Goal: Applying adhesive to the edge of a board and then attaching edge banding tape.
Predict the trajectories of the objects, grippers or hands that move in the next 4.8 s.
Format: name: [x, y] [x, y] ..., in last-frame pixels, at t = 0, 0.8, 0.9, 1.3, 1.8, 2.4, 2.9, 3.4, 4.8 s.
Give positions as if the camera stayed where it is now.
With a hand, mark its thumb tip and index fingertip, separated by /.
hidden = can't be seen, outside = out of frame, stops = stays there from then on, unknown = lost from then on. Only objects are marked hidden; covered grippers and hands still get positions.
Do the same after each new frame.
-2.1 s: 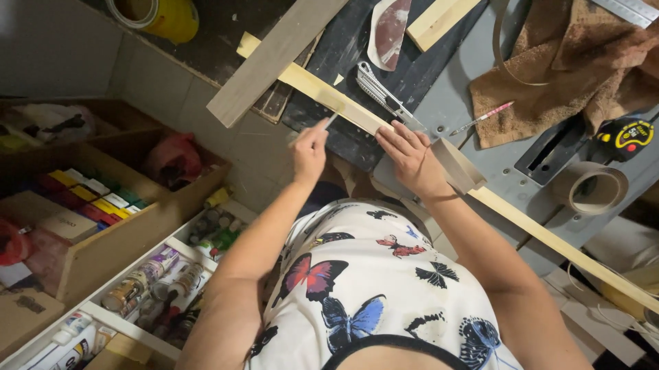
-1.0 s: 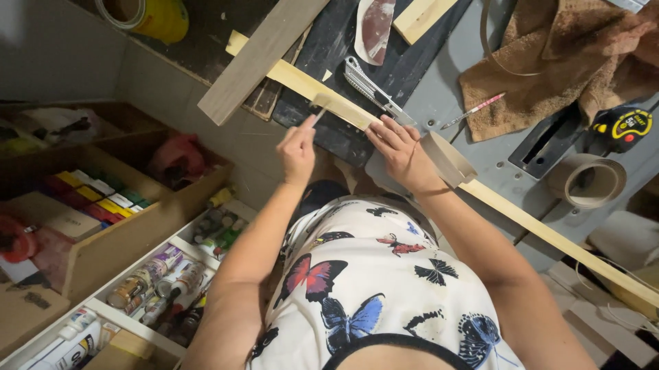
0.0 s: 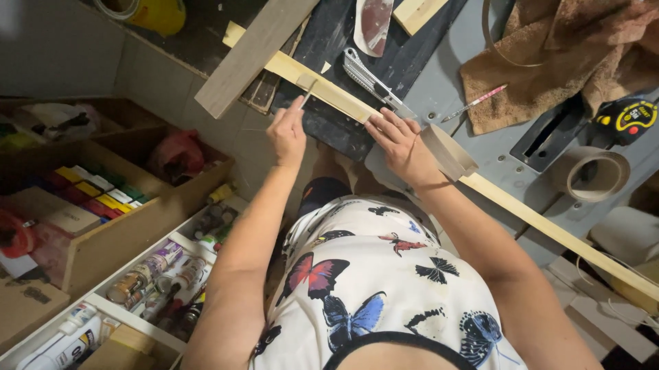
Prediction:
white flat glue spreader stick: [308, 95] [345, 117] [353, 122] [376, 141] [362, 131] [363, 126] [385, 149] [397, 153] [409, 161]
curled beige edge banding strip: [441, 150] [481, 177] [484, 179] [486, 180] [502, 185] [497, 185] [489, 185] [499, 191] [493, 179]
left hand: [300, 111]/[303, 99] [333, 131]/[338, 118] [341, 136]/[346, 123] [366, 153]/[371, 140] [352, 147]/[356, 134] [352, 141]/[356, 129] [375, 160]/[383, 146] [384, 166]/[394, 150] [398, 173]/[405, 159]
right hand: [388, 138]/[366, 125] [429, 164]/[411, 153] [428, 163]/[411, 152] [426, 163]/[411, 153] [447, 173]/[432, 162] [458, 180]/[437, 166] [455, 179]/[436, 165] [467, 185]/[455, 175] [461, 173]/[466, 163]

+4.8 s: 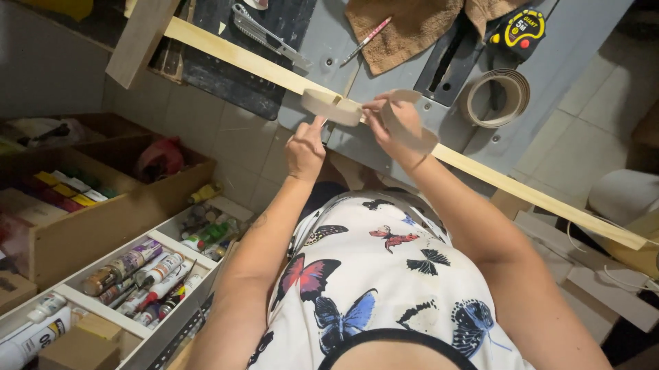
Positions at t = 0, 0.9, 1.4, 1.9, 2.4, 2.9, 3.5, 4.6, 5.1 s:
white flat glue spreader stick: [327, 116] [315, 109] [365, 129] [381, 137] [379, 129] [390, 142] [360, 128] [367, 136] [352, 131]
curled beige edge banding strip: [396, 117] [413, 120] [404, 111] [413, 114] [416, 103] [420, 103] [414, 108] stops
left hand: [320, 131]/[322, 115] [304, 124]/[311, 106] [349, 150]/[361, 127] [370, 153]/[373, 133] [370, 151]/[370, 129] [379, 158]/[381, 142] [351, 148]/[353, 128] [357, 155]/[360, 137] [351, 151]/[349, 133]
right hand: [364, 115]/[366, 103] [389, 133]/[397, 119] [397, 131]/[406, 114] [404, 135]/[412, 119] [408, 134]/[405, 127] stops

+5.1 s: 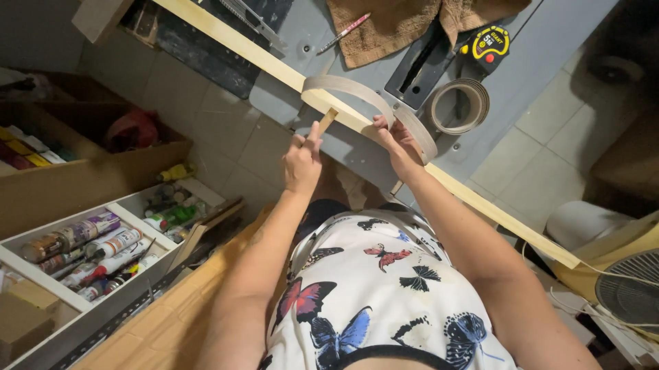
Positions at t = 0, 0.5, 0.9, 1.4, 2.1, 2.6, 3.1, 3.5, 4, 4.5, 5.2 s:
white flat glue spreader stick: [324, 122] [356, 146] [357, 148] [323, 127] [344, 134] [308, 122] [315, 131] [340, 141] [261, 142] [363, 111] [245, 24]
curled beige edge banding strip: [383, 109] [384, 106] [384, 107] [381, 111] [383, 112] [377, 116] [379, 110] [379, 110] [375, 109] [396, 124] [290, 68]
left hand: [321, 142]/[320, 124] [342, 159]/[348, 153] [339, 157]/[345, 156] [316, 144]/[321, 144] [329, 150]/[334, 150] [301, 135]/[306, 144] [309, 150]/[316, 156] [330, 155]/[328, 151] [274, 152]/[269, 152] [347, 114]/[356, 99] [274, 57]/[278, 40]
right hand: [378, 129]/[377, 128] [378, 128]/[378, 127] [377, 127]/[377, 128] [376, 130]/[376, 127] [375, 130]/[375, 125] [372, 132]/[376, 126] [369, 127]/[375, 117] [370, 130]/[372, 124] [370, 128]/[378, 115] [370, 139]/[383, 121] [284, 83]/[305, 39]

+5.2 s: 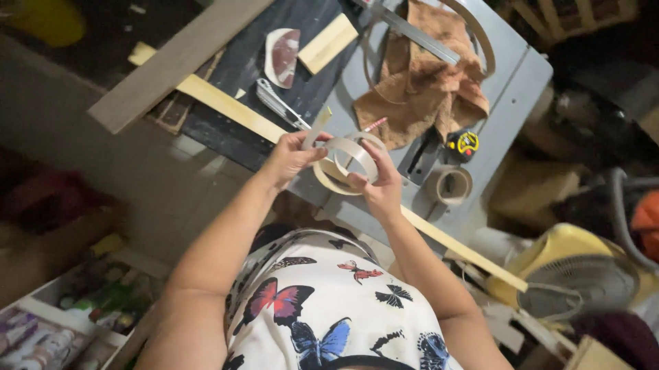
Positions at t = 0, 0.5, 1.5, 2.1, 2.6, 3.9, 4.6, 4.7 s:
white flat glue spreader stick: [317, 128] [329, 137] [96, 58] stops
curled beige edge banding strip: [350, 162] [367, 156] [297, 116] [274, 110] [272, 109] [262, 107] [319, 134] [338, 135]
grey-brown laminate plank: [196, 46] [196, 46] [196, 46] [218, 23] [238, 30] [237, 44] stops
left hand: [335, 153]/[334, 138] [346, 160]/[342, 145] [138, 85]/[107, 60] [182, 127]/[157, 85] [207, 126]/[181, 87] [267, 157]/[267, 152] [278, 161]/[282, 142] [279, 161]/[286, 142]
right hand: [348, 175]/[367, 142] [359, 151]/[361, 135] [241, 119]/[243, 108] [239, 116]/[252, 112] [246, 128]/[246, 116] [259, 133]/[275, 122] [328, 164]/[340, 156] [342, 166]/[354, 160]

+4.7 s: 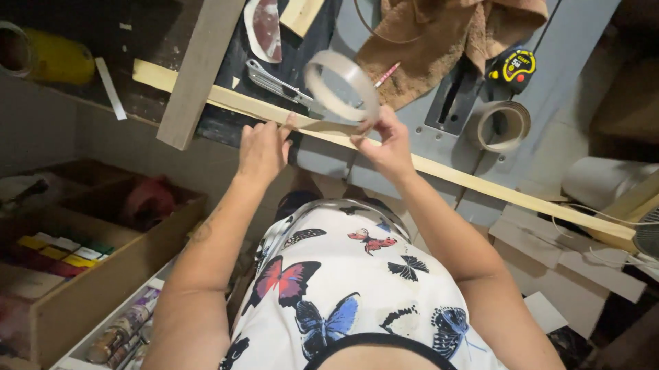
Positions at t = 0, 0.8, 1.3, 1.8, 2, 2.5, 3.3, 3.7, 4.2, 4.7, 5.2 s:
white flat glue spreader stick: [110, 88] [110, 88] [110, 88] [110, 88] [110, 88] [110, 88] [110, 88] [110, 78] [62, 33] [116, 15] [122, 21]
curled beige edge banding strip: [342, 103] [431, 159] [413, 162] [389, 153] [380, 145] [394, 145] stops
open yellow glue can: [43, 53] [43, 53] [43, 53] [43, 53] [43, 53] [51, 49] [140, 18] [153, 21] stops
left hand: [291, 143]/[293, 122] [298, 141]/[297, 120] [293, 133]/[291, 117] [292, 130]/[294, 109] [287, 120]/[264, 92] [65, 37]/outside [167, 22]/outside [119, 74]/[82, 69] [71, 49]/[69, 43] [120, 21]/[118, 18] [126, 33]/[123, 18]
right hand: [349, 138]/[360, 129] [465, 154]/[480, 154] [470, 182]/[484, 181] [501, 189]/[513, 181] [498, 186]/[511, 180] [509, 188]/[519, 184] [523, 198]/[523, 180] [526, 189]/[526, 179] [531, 193]/[529, 180] [522, 198]/[527, 186] [528, 182]/[524, 183]

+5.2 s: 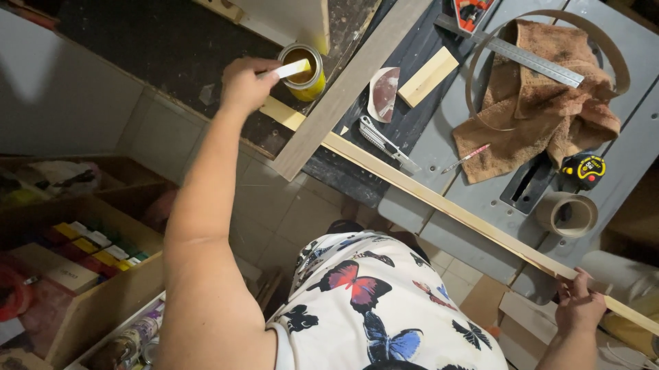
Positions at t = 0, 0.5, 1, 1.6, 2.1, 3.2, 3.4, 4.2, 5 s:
white flat glue spreader stick: [285, 71] [279, 64] [259, 48] [314, 113] [459, 244] [485, 248] [464, 236] [494, 253] [512, 259]
curled beige edge banding strip: [448, 207] [447, 206] [445, 206] [429, 207] [432, 205] [462, 219] [465, 221] [464, 222] [472, 225]
left hand: [280, 79]/[280, 67] [275, 81]/[278, 61] [268, 65]/[263, 36] [311, 123]/[309, 97] [451, 246]/[458, 240] [467, 254]/[479, 247] [452, 244]/[462, 235] [479, 260]/[492, 251] [495, 271]/[512, 261]
right hand: [583, 268]/[577, 269] [579, 274]/[577, 269] [585, 276]/[593, 281] [583, 284]/[582, 279] [572, 284]/[579, 278] [570, 291]/[575, 282] [572, 290]/[577, 283] [573, 290]/[579, 283] [583, 295]/[587, 292]

